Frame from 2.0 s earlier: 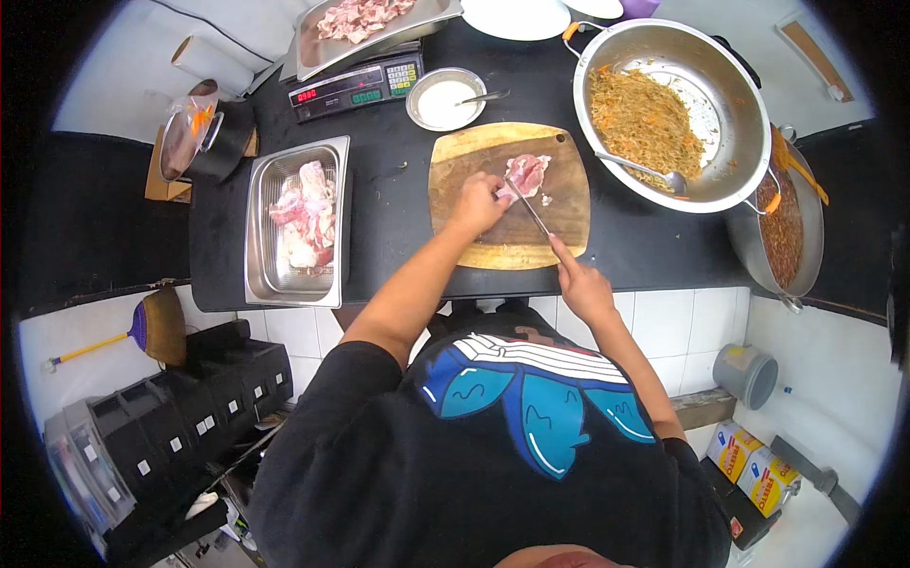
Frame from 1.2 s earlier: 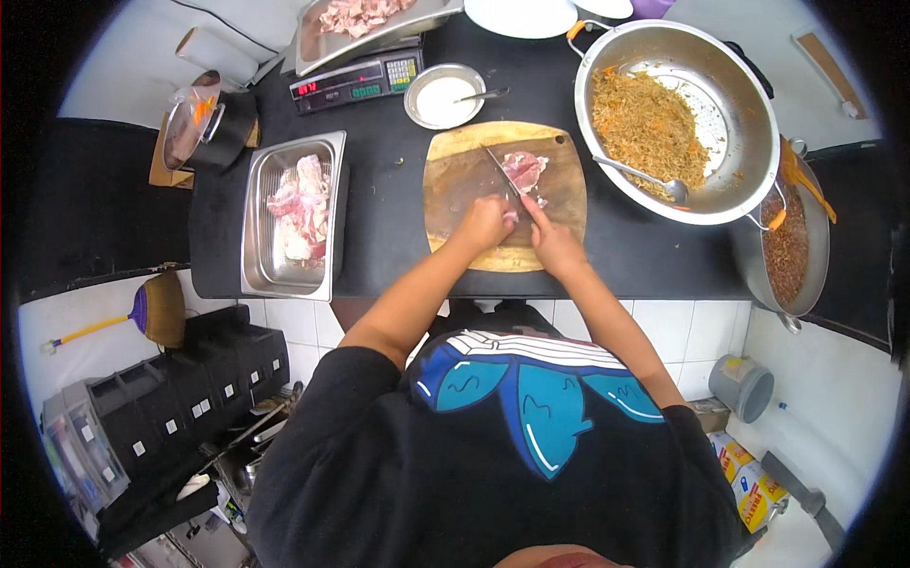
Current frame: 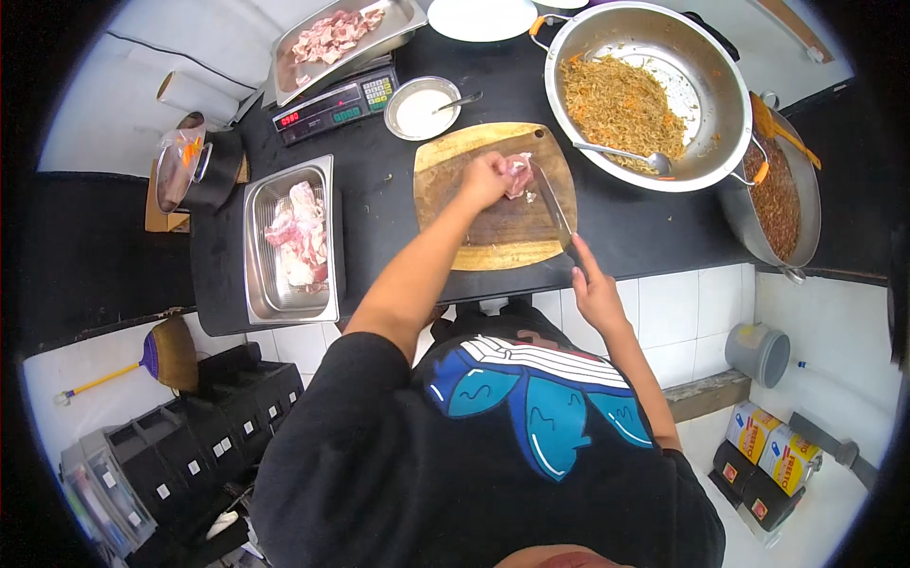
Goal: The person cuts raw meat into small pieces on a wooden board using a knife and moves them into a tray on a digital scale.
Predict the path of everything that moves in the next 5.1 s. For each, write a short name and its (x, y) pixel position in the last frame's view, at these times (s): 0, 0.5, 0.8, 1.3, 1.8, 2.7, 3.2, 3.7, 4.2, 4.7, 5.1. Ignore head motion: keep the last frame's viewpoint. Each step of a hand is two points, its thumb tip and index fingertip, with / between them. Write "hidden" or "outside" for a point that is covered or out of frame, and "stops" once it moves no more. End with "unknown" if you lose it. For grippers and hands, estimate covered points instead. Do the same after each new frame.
kitchen knife with black handle: (557, 217) (505, 228) (505, 225) (502, 223) (490, 210) (496, 252) (471, 207) (572, 232) (569, 238) (548, 236) (505, 232)
small pink piece of raw meat: (516, 175) (475, 200) (481, 199) (483, 201) (483, 200) (483, 196) (483, 196) (483, 196) (483, 196) (498, 203) (477, 212)
left hand: (515, 177)/(500, 176) (463, 208)/(455, 201) (472, 210)/(465, 200) (473, 211)/(467, 203) (464, 207)/(459, 199) (471, 227)/(462, 225) (459, 231)/(447, 219) (457, 194)/(455, 184) (359, 52)/(346, 44) (510, 209)/(496, 201) (469, 211)/(467, 201)
right hand: (575, 270)/(579, 235) (533, 268)/(519, 234) (542, 267)/(524, 235) (537, 262)/(521, 231) (523, 244)/(507, 215) (523, 291)/(509, 257) (503, 245)/(491, 212) (586, 282)/(588, 246) (582, 293)/(587, 256) (567, 289)/(568, 254) (526, 281)/(520, 243)

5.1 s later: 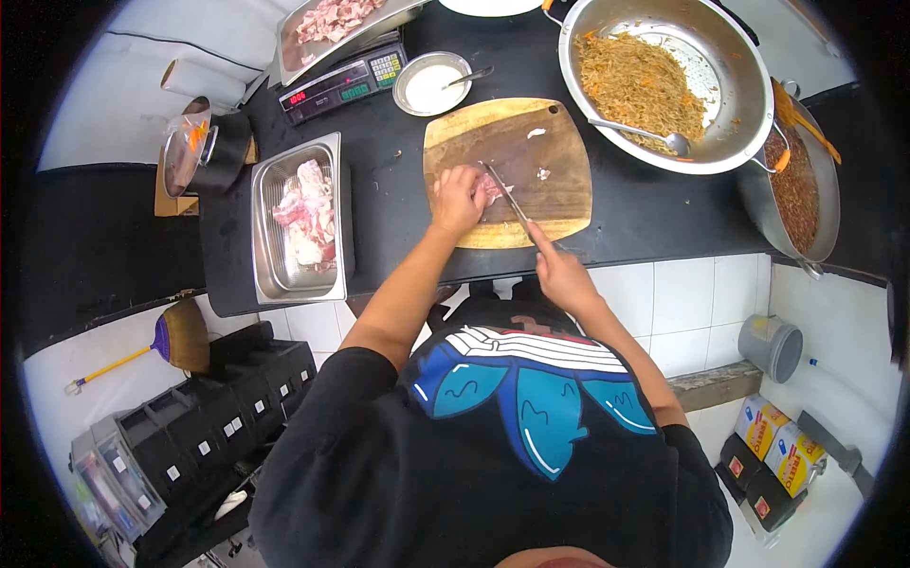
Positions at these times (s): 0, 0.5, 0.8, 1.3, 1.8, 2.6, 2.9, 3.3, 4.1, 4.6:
kitchen knife with black handle: (518, 210) (506, 226) (494, 203) (483, 181) (534, 201) (507, 230) (488, 212) (551, 211) (545, 236) (526, 200)
small pink piece of raw meat: (489, 189) (488, 192) (492, 191) (494, 192) (479, 201) (476, 195) (483, 190) (505, 176) (482, 189) (480, 183)
left hand: (480, 188)/(478, 178) (476, 193)/(471, 186) (479, 192)/(474, 185) (484, 194)/(480, 188) (468, 193)/(482, 182) (475, 209)/(466, 202) (485, 224)/(483, 214) (497, 195)/(507, 170) (523, 204)/(520, 201) (487, 194)/(478, 186)
right hand: (539, 261)/(533, 221) (531, 278)/(519, 239) (519, 250)/(508, 214) (507, 226)/(496, 194) (554, 243)/(548, 207) (539, 274)/(524, 240) (518, 255)/(503, 223) (567, 264)/(567, 226) (563, 285)/(560, 249) (544, 243)/(541, 206)

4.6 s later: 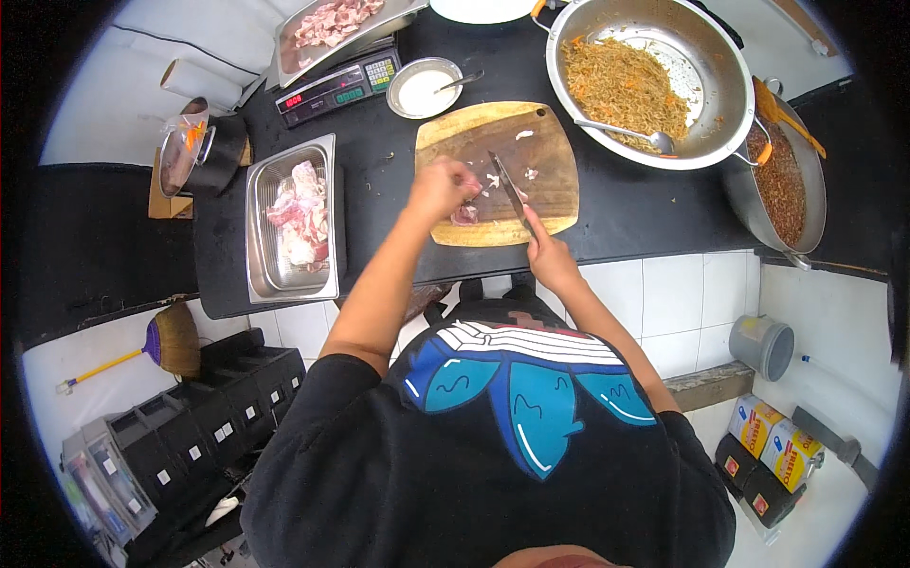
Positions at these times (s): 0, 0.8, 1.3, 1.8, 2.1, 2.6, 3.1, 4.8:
kitchen knife with black handle: (515, 200) (587, 224) (589, 221) (563, 225) (553, 217) (547, 219) (551, 225) (589, 224)
long pale fatty piece of raw meat: (306, 185) (306, 185) (306, 185) (306, 185) (306, 185) (310, 178) (238, 206) (512, 161)
left hand: (477, 194)/(468, 188) (519, 230)/(519, 212) (366, 4)/(367, 15) (245, 145)/(242, 142) (273, 257)/(271, 248) (335, 185)/(306, 188) (254, 203)/(250, 194) (491, 136)/(495, 137)
right hand: (532, 242)/(529, 206) (596, 278)/(603, 241) (597, 277)/(605, 239) (585, 276)/(584, 238) (584, 262)/(575, 225) (573, 266)/(565, 226) (568, 270)/(564, 232) (600, 274)/(607, 236)

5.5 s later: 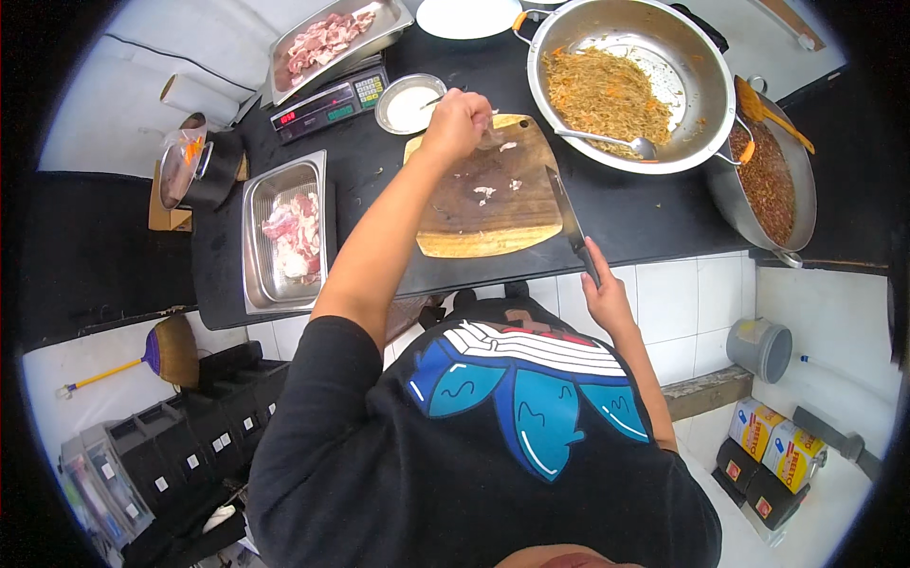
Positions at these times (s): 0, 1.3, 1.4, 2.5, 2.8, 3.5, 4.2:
kitchen knife with black handle: (570, 223) (567, 227) (559, 229) (473, 239) (457, 215) (495, 233) (486, 227)
long pale fatty piece of raw meat: (485, 132) (480, 169) (476, 177) (468, 187) (468, 184) (470, 180) (473, 180)
left hand: (478, 118)/(480, 123) (463, 172)/(462, 173) (447, 197)/(445, 198) (446, 228)/(445, 224) (446, 248)/(439, 246) (460, 210)/(457, 205) (450, 204)/(447, 200)
right hand: (584, 278)/(590, 239) (582, 280)/(585, 242) (575, 278)/(577, 240) (503, 274)/(487, 244) (490, 253)/(474, 224) (528, 272)/(513, 241) (516, 267)/(503, 235)

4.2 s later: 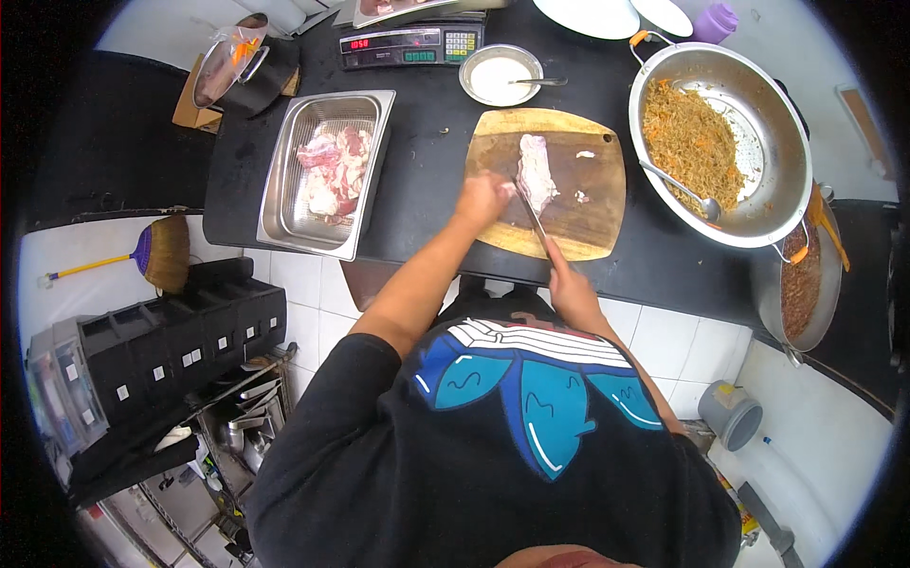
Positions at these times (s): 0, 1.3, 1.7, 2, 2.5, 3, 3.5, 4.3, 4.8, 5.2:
kitchen knife with black handle: (536, 224) (595, 250) (612, 263) (561, 244) (549, 235) (541, 237) (521, 201) (550, 236) (526, 182) (539, 232)
long pale fatty piece of raw meat: (536, 172) (542, 168) (560, 183) (552, 184) stops
left hand: (505, 188)/(502, 182) (551, 180)/(537, 163) (531, 207)/(552, 183) (519, 203)/(521, 178) (511, 203)/(504, 190) (514, 207)/(512, 197) (494, 194)/(495, 185) (524, 199)/(523, 188) (520, 200)/(517, 190) (518, 193)/(518, 179)
right hand: (553, 273)/(550, 238) (597, 308)/(611, 275) (607, 316)/(624, 285) (568, 295)/(575, 260) (559, 282)/(559, 245) (560, 287)/(555, 251) (535, 246)/(529, 211) (562, 287)/(563, 247) (538, 236)/(536, 197) (551, 285)/(553, 247)

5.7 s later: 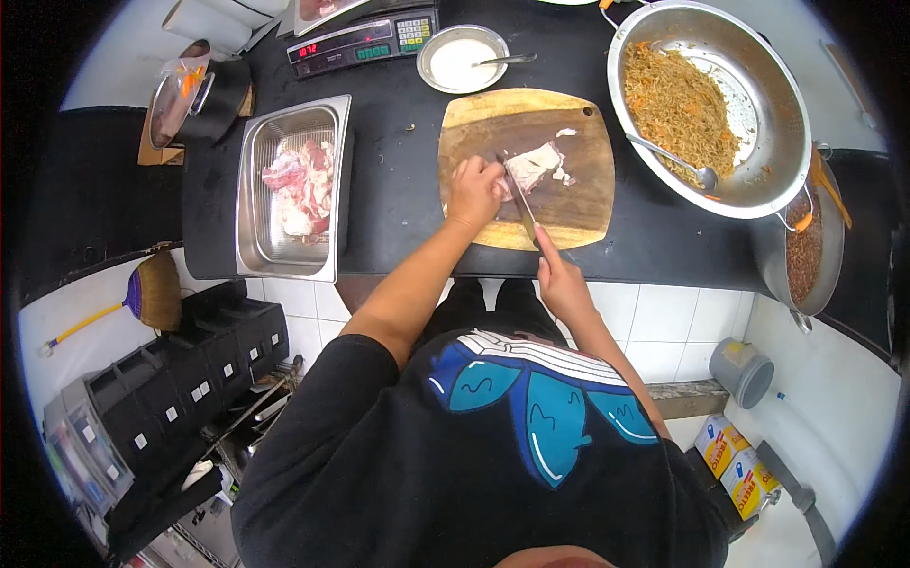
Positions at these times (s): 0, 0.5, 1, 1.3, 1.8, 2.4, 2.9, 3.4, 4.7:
kitchen knife with black handle: (526, 213) (501, 162) (505, 167) (514, 185) (500, 161) (535, 208) (528, 226) (532, 232) (499, 181)
left hand: (496, 185)/(498, 177) (498, 187)/(500, 182) (502, 184)/(501, 181) (505, 191)/(502, 185) (506, 191)/(502, 188) (471, 206)/(471, 177) (494, 217)/(479, 201) (498, 203)/(495, 194) (462, 196)/(457, 179)
right hand: (542, 266)/(541, 227) (522, 222)/(517, 182) (525, 222)/(518, 183) (531, 238)/(526, 198) (526, 219)/(518, 178) (556, 260)/(554, 220) (549, 276)/(546, 237) (549, 283)/(547, 244) (521, 221)/(516, 183)

